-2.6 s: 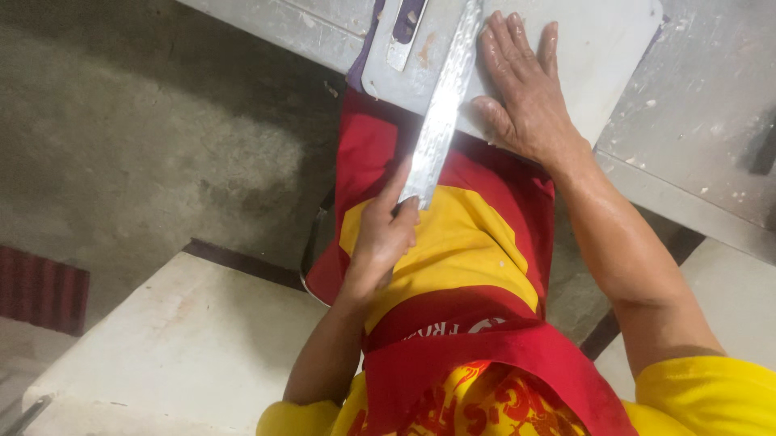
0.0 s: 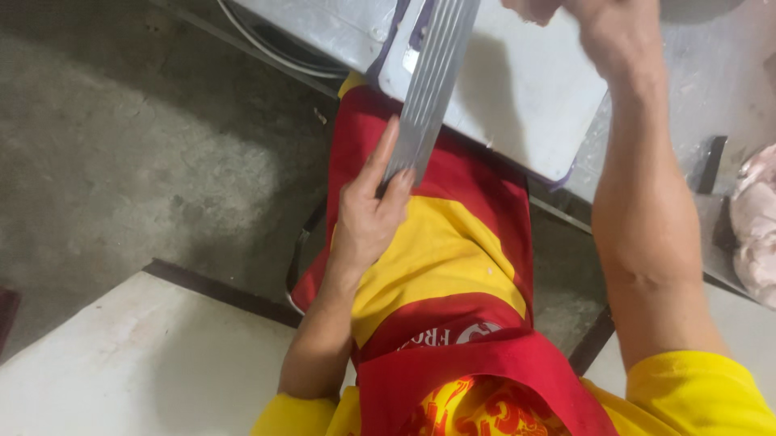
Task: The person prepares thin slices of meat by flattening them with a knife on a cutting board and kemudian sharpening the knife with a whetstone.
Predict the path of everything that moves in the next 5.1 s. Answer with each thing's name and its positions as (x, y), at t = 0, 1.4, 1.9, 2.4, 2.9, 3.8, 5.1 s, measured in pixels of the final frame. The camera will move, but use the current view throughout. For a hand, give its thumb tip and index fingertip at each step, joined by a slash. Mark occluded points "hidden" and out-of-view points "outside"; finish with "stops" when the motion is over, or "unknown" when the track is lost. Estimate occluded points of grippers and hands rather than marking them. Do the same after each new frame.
long steel knife: (427, 103) (468, 65) (455, 110) (459, 139) (459, 142) (430, 117) (411, 103)
pink meat piece: hidden (471, 22) (469, 25) (475, 40) (481, 53) hidden hidden
left hand: (409, 174)/(395, 120) (452, 115)/(445, 71) (439, 145)/(437, 106) (433, 172)/(436, 137) (416, 207)/(415, 169) (410, 181)/(397, 144) (396, 178)/(383, 137)

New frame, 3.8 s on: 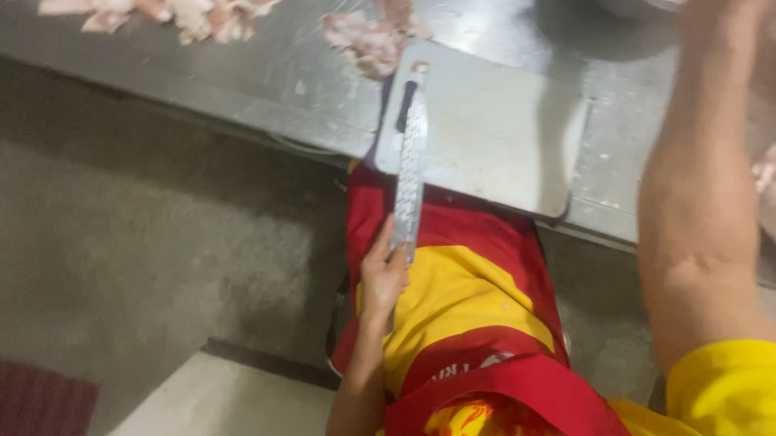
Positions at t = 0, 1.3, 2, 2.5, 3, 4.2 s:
long steel knife: (409, 194) (387, 189) (408, 188) (389, 186) (389, 186) (388, 148)
pink meat piece with white fat: hidden (427, 145) (433, 137) (425, 138) (425, 138) (449, 135)
left hand: (402, 249)/(387, 220) (387, 250)/(370, 219) (392, 248)/(386, 212) (379, 246)/(370, 214) (377, 253)/(367, 223) (386, 205)/(379, 166)
right hand: (553, 8)/(539, 15) (468, 165)/(445, 140) (452, 128)/(463, 124) (525, 59)/(518, 79) unknown

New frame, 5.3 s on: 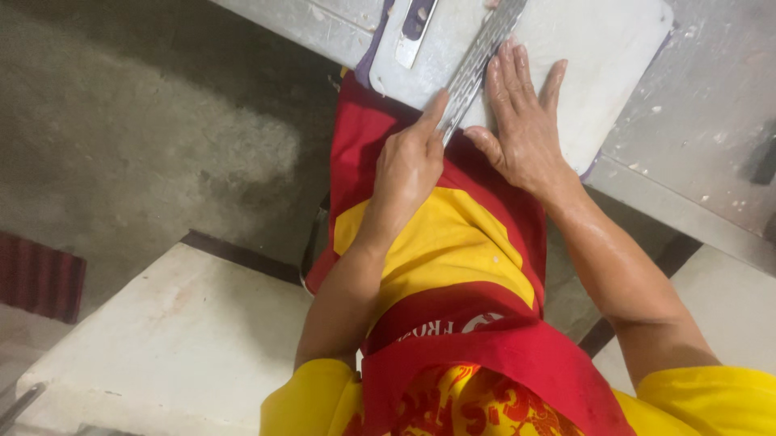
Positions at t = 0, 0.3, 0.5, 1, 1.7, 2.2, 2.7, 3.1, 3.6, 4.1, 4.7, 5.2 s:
long steel knife: (468, 79) (435, 145) (441, 138) (484, 76) (456, 166) (412, 147) (419, 125) (456, 139) (427, 140) (438, 145) (418, 119) (429, 110)
pink meat piece with white fat: (491, 43) (489, 42) (486, 40) (483, 35) (488, 48) (524, 56) (593, 97) (668, 125) hidden hidden hidden hidden
pale round meat piece: outside outside outside outside outside outside outside outside outside outside outside (501, 51)
left hand: (434, 135)/(438, 93) (394, 200)/(399, 163) (403, 195)/(403, 159) (464, 137)/(462, 98) (408, 219)/(414, 181) (389, 215)/(386, 175) (409, 184)/(399, 147) (439, 194)/(432, 147) (414, 203)/(422, 184) (422, 196)/(428, 169) (407, 191)/(412, 162) (406, 200)/(395, 153)
right hand: (463, 131)/(494, 61) (461, 130)/(495, 61) (461, 129)/(492, 58) (478, 73)/(528, 12) (503, 47)/(550, 14) (543, 83)/(574, 58) (509, 87)/(513, 74) (684, 112)/(695, 104) outside outside outside (525, 69)/(540, 40)

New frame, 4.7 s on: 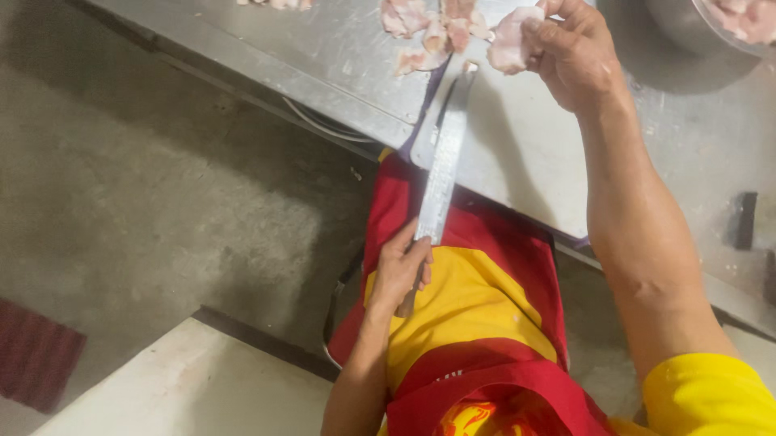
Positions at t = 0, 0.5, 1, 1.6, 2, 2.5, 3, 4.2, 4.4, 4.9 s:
long steel knife: (440, 182) (453, 174) (474, 175) (484, 161) (459, 221) (485, 181) (475, 210) (454, 244) (420, 216) (429, 203)
pale round meat piece: (514, 41) (516, 134) (516, 133) (516, 133) (516, 133) (526, 132) (535, 130) (545, 146) stops
left hand: (429, 242)/(433, 217) (431, 249)/(421, 208) (453, 234)/(447, 197) (465, 211)/(461, 176) (430, 276)/(431, 241) (474, 211)/(470, 177) (454, 253)/(452, 220) (421, 310)/(421, 272) (408, 285)/(400, 247) (413, 263)/(405, 228)
right hand: (526, 21)/(531, 23) (527, 147)/(539, 125) (484, 178)/(506, 130) (480, 180)/(507, 132) (484, 143)/(519, 96) (476, 129)/(525, 86) (487, 118)/(530, 89) (566, 146)/(594, 127) (575, 161)/(591, 159) (503, 146)/(516, 140)

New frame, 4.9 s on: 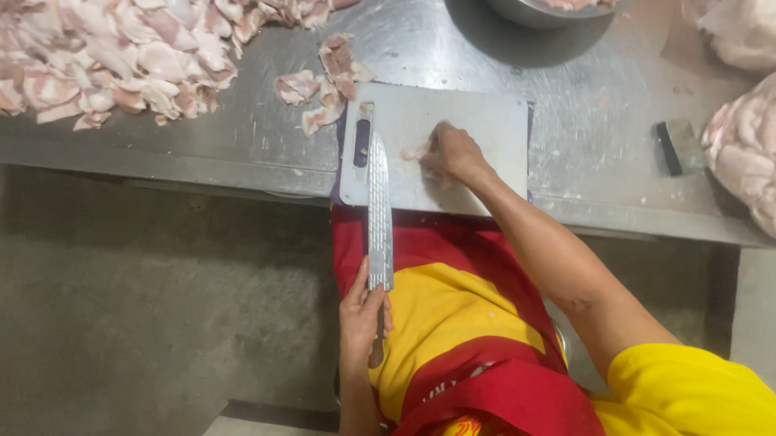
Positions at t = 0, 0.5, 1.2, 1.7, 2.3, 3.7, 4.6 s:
long steel knife: (380, 230) (388, 224) (388, 221) (387, 210) (414, 174) (421, 249) (392, 255)
small fatty meat piece: (361, 73) (361, 73) (372, 74) (414, 166) hidden (429, 165) (443, 131)
left hand: (382, 287)/(368, 259) (386, 283)/(375, 252) (386, 282)/(376, 254) (390, 275)/(377, 245) (415, 233)/(403, 203) (411, 319)/(403, 282) (386, 328)/(379, 291)
right hand: (426, 160)/(436, 150) outside (392, 75)/(388, 73) (439, 164)/(438, 151) (422, 200)/(424, 157) (434, 175)/(447, 161) (456, 134)/(451, 127)

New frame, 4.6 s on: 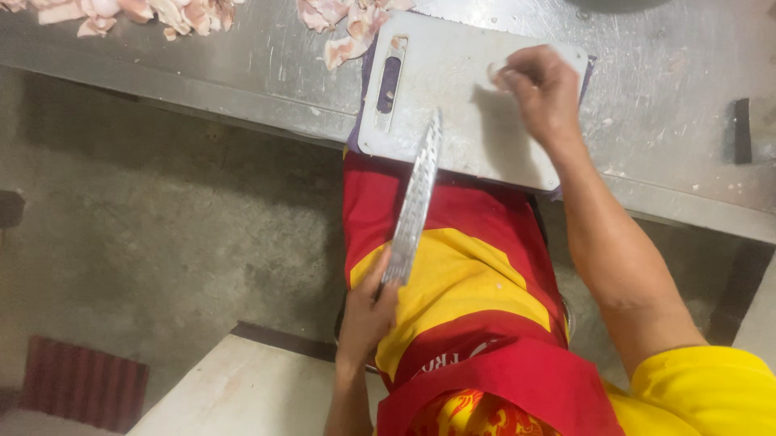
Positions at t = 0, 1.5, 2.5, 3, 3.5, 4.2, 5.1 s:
long steel knife: (413, 212) (467, 116) (425, 201) (384, 201) (409, 177) (352, 196) (361, 185)
small fatty meat piece: (500, 78) hidden (461, 117) (470, 123) hidden hidden hidden
elongated pink and white meat piece: (347, 46) (347, 46) (347, 46) (347, 46) (347, 46) (346, 30) (347, 52)
left hand: (397, 287)/(394, 247) (443, 176)/(441, 140) (389, 269)/(401, 242) (366, 280)/(367, 255) (392, 255)/(384, 226) (373, 265)/(361, 242) (377, 258)/(367, 235)
right hand: (510, 83)/(506, 73) (460, 170)/(476, 121) (471, 95)/(466, 85) (472, 133)/(475, 115) outside (368, 34)/(377, 10) (372, 33)/(354, 21)

